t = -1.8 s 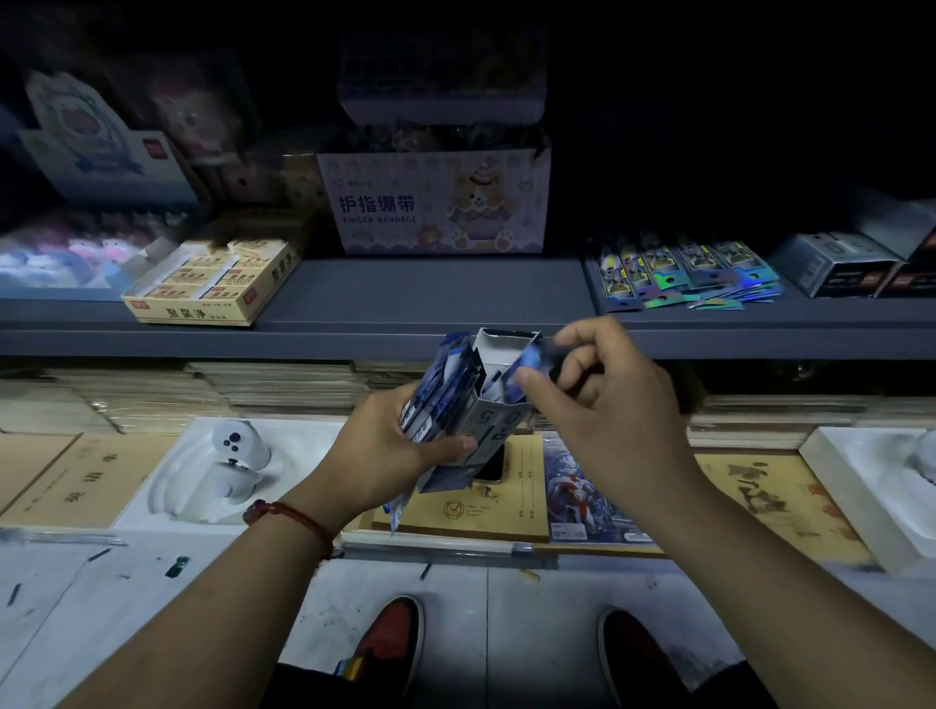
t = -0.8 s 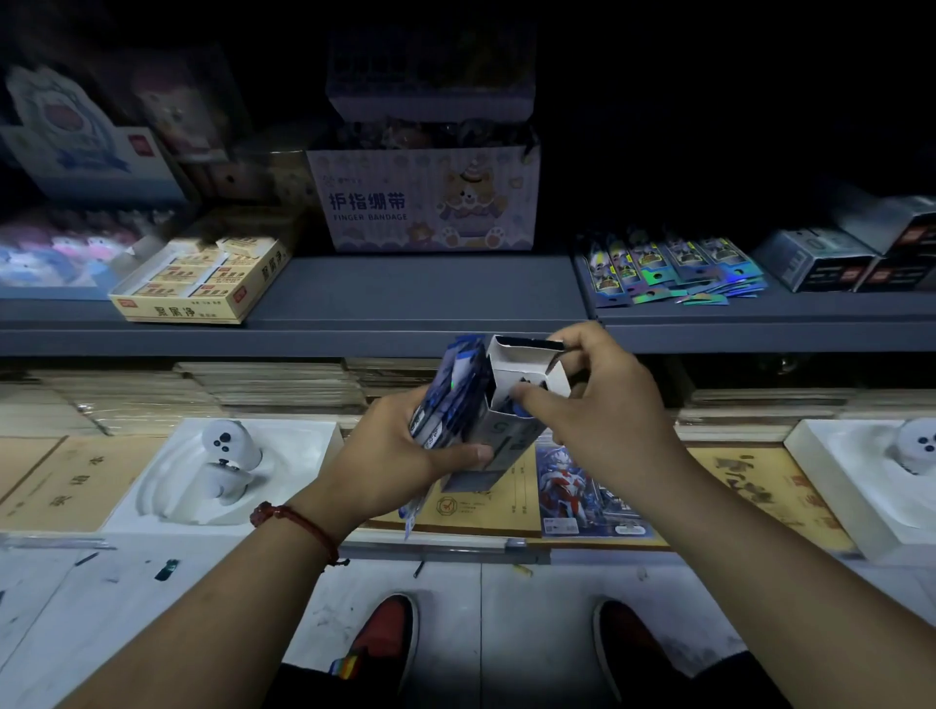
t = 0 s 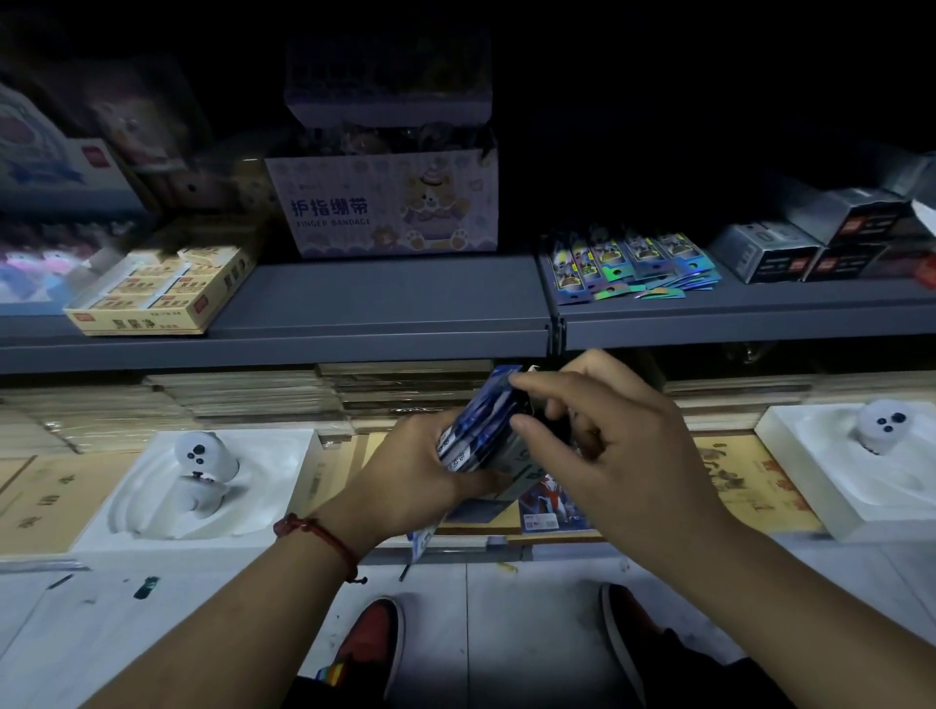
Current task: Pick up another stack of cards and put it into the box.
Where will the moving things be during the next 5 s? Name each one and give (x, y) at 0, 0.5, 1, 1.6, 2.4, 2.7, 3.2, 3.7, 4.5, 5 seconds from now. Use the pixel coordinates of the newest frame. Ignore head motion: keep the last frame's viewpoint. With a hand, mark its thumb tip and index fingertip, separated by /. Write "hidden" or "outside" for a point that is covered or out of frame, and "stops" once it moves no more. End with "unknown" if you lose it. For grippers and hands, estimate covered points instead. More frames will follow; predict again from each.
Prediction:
small open refill carton: (507, 471) (511, 465) (483, 417) (482, 425) (483, 408) (487, 405) (485, 437) (485, 448) (494, 422) (491, 426)
stack of blue refill packets: (478, 424) (480, 417) (439, 397) (440, 395) (432, 396) (440, 393) (453, 413) (458, 420) (450, 392) (451, 392)
blue and white refill packet: hidden hidden (476, 351) (500, 351) (498, 376) hidden hidden hidden hidden hidden
left hand: (501, 478)/(489, 462) (507, 471)/(499, 449) (471, 448)/(461, 416) (472, 440)/(462, 408) (470, 442)/(457, 412) (474, 437)/(460, 412) (486, 449)/(471, 428) (484, 458)/(477, 428) (476, 445)/(465, 406) (478, 445)/(465, 407)
right hand: (529, 412)/(517, 379) (521, 407)/(516, 409) (523, 323)/(516, 320) (516, 338)/(524, 366) (514, 359)/(519, 345) (510, 360)/(506, 341) (491, 394)/(494, 386) (490, 413)/(484, 409) (534, 349)/(527, 345) (491, 356)/(505, 389)

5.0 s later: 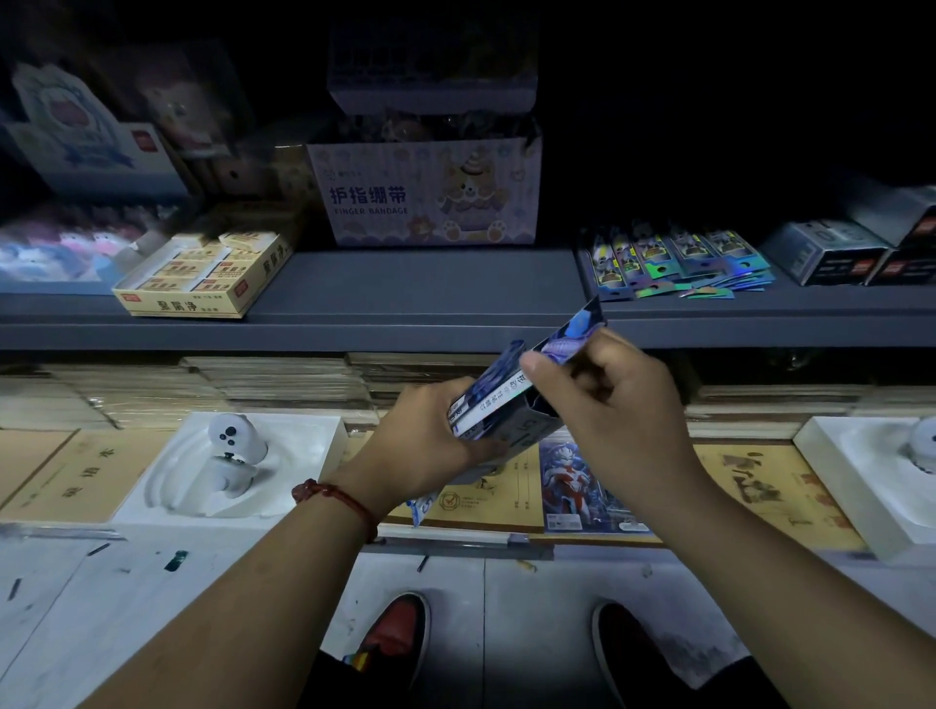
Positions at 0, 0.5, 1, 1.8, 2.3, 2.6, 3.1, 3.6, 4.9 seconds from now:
small open refill carton: (524, 424) (514, 411) (518, 403) (539, 411) (539, 407) (539, 413) (534, 403) (519, 428) (519, 420)
blue and white refill packet: (529, 373) (662, 299) (615, 313) (552, 397) (551, 401) (548, 405) (539, 394) hidden hidden
left hand: (510, 442)/(497, 403) (498, 436)/(487, 411) (503, 433)/(495, 405) (518, 444)/(512, 412) (518, 438)/(507, 407) (525, 442)/(516, 395) (521, 433)/(509, 391) (516, 441)/(505, 408) (507, 435)/(489, 392)
right hand: (531, 352)/(544, 386) (696, 279)/(685, 312) (628, 296)/(623, 333) (546, 389)/(592, 334) (564, 401)/(576, 397) (562, 389)/(567, 389) (552, 374)/(561, 375) (529, 377)/(526, 370) (526, 353)/(534, 384)

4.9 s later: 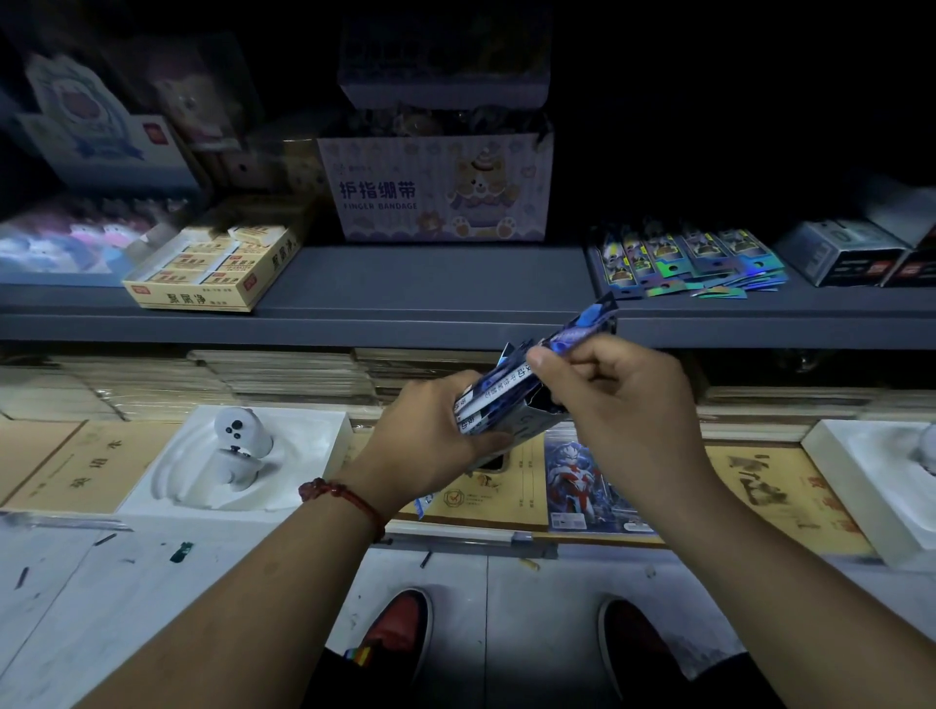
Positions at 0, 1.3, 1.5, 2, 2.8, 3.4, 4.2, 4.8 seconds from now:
small open refill carton: (526, 418) (512, 400) (513, 400) (523, 420) (538, 427) (527, 413) (547, 420) (549, 417)
stack of blue refill packets: (486, 386) (467, 379) (468, 379) (490, 392) (504, 407) (489, 388) (502, 400) (500, 404)
blue and white refill packet: (529, 370) (594, 315) (521, 369) hidden hidden hidden hidden hidden
left hand: (514, 432)/(496, 389) (504, 422)/(494, 393) (505, 420)/(495, 391) (513, 437)/(508, 406) (522, 447)/(515, 410) (513, 433)/(510, 404) (526, 443)/(519, 402) (525, 447)/(520, 408)
right hand: (536, 350)/(544, 381) (593, 322)/(609, 359) (539, 361)/(562, 344) (543, 389)/(546, 408) (551, 409)/(545, 415) (556, 370)/(566, 384) (539, 397)/(556, 382) (567, 424)/(569, 407)

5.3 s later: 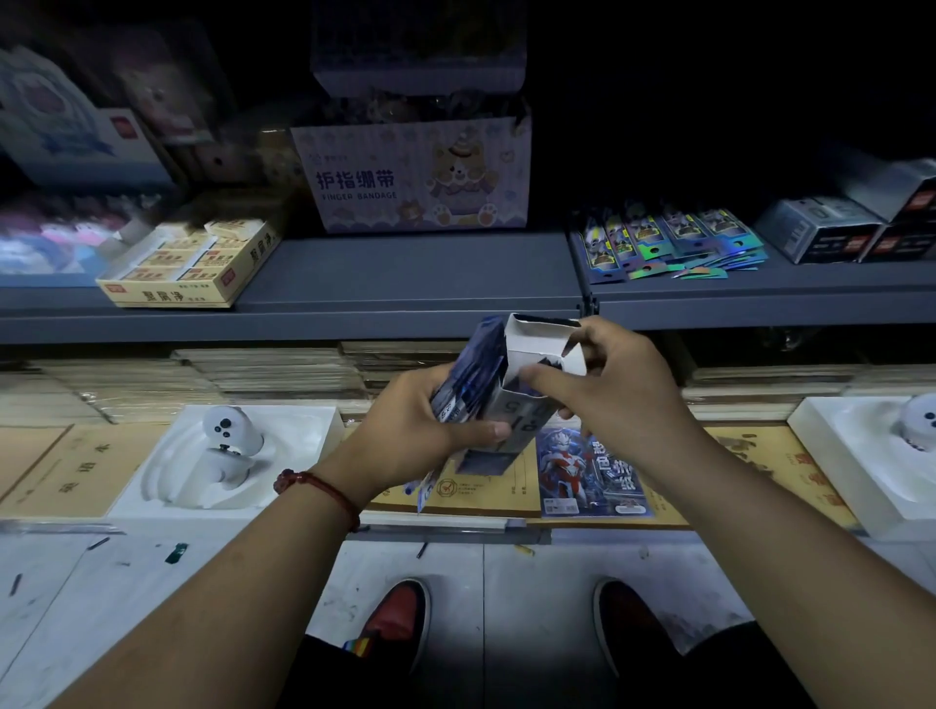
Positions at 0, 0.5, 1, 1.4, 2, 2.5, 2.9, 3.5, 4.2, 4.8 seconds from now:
small open refill carton: (518, 398) (501, 404) (504, 407) (504, 403) (503, 402) (506, 398) (503, 441) (507, 427) (523, 419) (510, 416)
stack of blue refill packets: (467, 380) (454, 378) (439, 371) (461, 370) (457, 373) (454, 369) (476, 384) (482, 385) (483, 394) (488, 385)
left hand: (503, 428)/(495, 402) (498, 417)/(490, 396) (496, 403)/(479, 370) (518, 408)/(499, 374) (511, 412)/(504, 385) (512, 415)/(497, 403) (525, 429)/(504, 406) (519, 431)/(505, 400) (517, 431)/(503, 393) (519, 424)/(504, 380)
right hand: (519, 367)/(547, 358) (511, 367)/(501, 340) (522, 354)/(513, 311) (531, 341)/(501, 321) (522, 363)/(492, 346) (512, 368)/(497, 358) (497, 356)/(505, 349) (512, 351)/(508, 352) (508, 356)/(511, 367) (508, 353)/(533, 403)

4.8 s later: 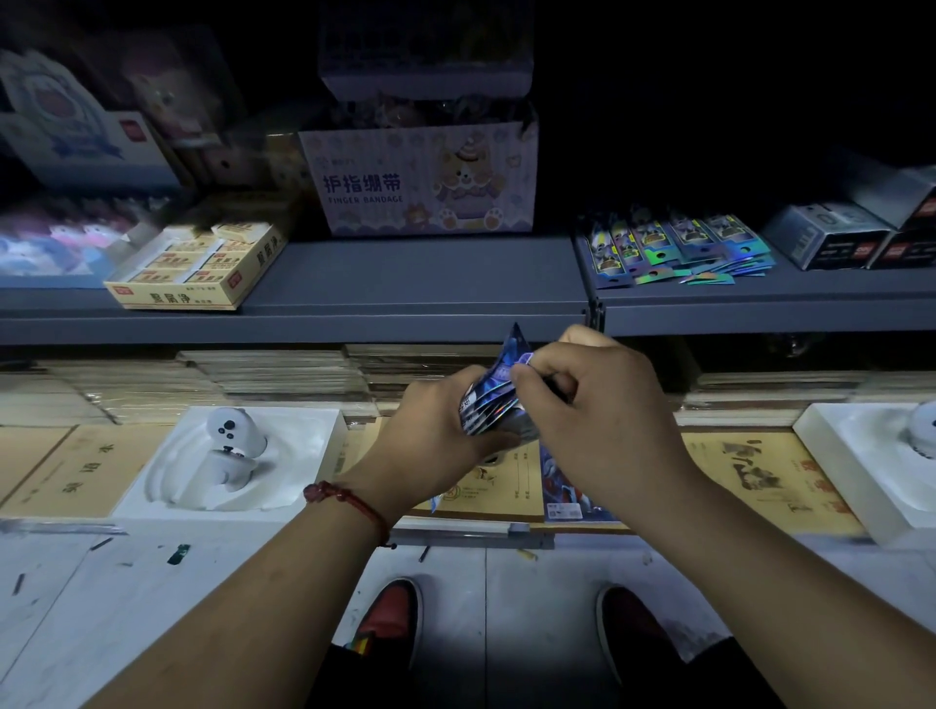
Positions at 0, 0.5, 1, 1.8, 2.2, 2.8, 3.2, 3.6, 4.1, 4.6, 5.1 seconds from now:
small open refill carton: (515, 421) (525, 409) (525, 419) (489, 402) (499, 409) (495, 414) (493, 409) (500, 411) (508, 417) stops
stack of blue refill packets: (493, 389) (489, 376) (485, 378) (442, 374) (450, 380) (452, 382) (449, 377) (457, 379) (472, 380) (480, 385) (477, 388)
blue and white refill packet: hidden (511, 359) (530, 360) (636, 292) (609, 304) (607, 308) (601, 313) (592, 324) (544, 360) hidden hidden
left hand: (524, 429)/(509, 384) (522, 425)/(504, 381) (517, 430)/(499, 387) (488, 420)/(470, 392) (495, 427)/(477, 394) (495, 428)/(478, 390) (492, 423)/(472, 387) (499, 427)/(479, 392) (507, 434)/(492, 402) stops
right hand: (514, 358)/(539, 408) (518, 345)/(533, 367) (536, 339)/(556, 385) (707, 254)/(694, 281) (673, 265)/(670, 303) (668, 270)/(668, 306) (658, 282)/(662, 318) (638, 293)/(658, 335) (534, 359)/(575, 386) (524, 372)/(531, 377) (534, 392)/(516, 397)

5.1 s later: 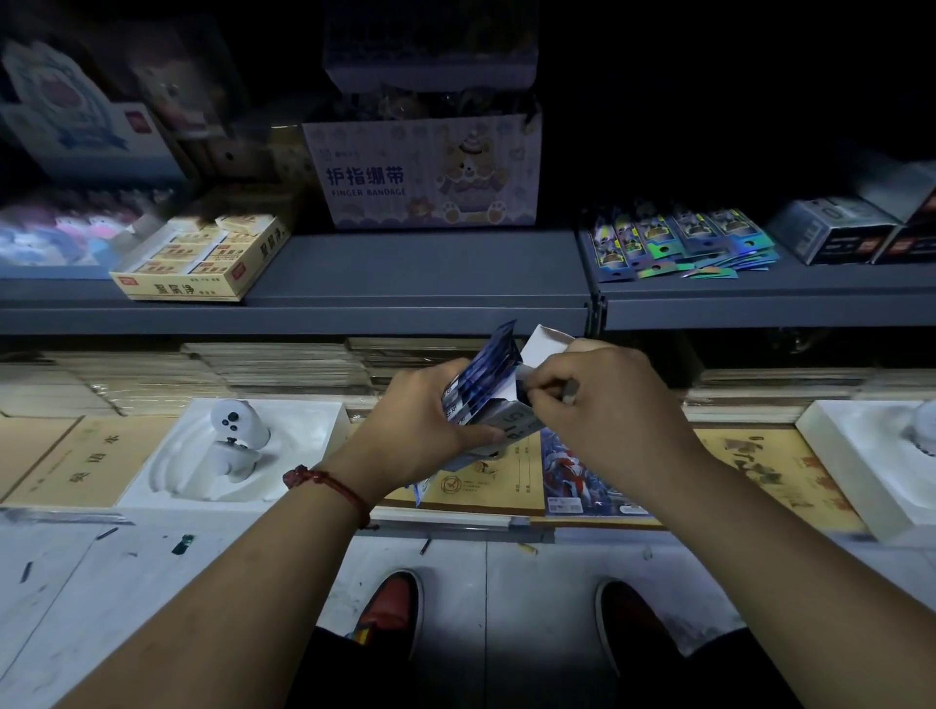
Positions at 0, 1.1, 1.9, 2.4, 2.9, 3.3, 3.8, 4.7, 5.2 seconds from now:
small open refill carton: (509, 412) (521, 424) (514, 425) (523, 415) (509, 407) (511, 415) (491, 397) (501, 407) (505, 416)
stack of blue refill packets: (478, 380) (489, 396) (480, 397) (486, 393) (476, 382) (481, 392) (441, 371) (458, 378) (470, 381)
blue and white refill packet: hidden hidden hidden (519, 346) (511, 329) (530, 339) (630, 278) (542, 353) (526, 377)
left hand: (504, 429)/(492, 390) (509, 446)/(505, 392) (503, 446)/(502, 395) (508, 442)/(498, 398) (501, 430)/(491, 390) (506, 432)/(492, 382) (487, 419)/(471, 389) (499, 427)/(481, 389) (507, 433)/(492, 391)
right hand: (535, 385)/(517, 389) (533, 359)/(527, 357) (529, 375)/(508, 366) (579, 306)/(562, 317) (534, 317)/(569, 310) (546, 333)/(567, 370) (667, 273)/(662, 314) (554, 325)/(565, 335) (538, 368)/(542, 376)

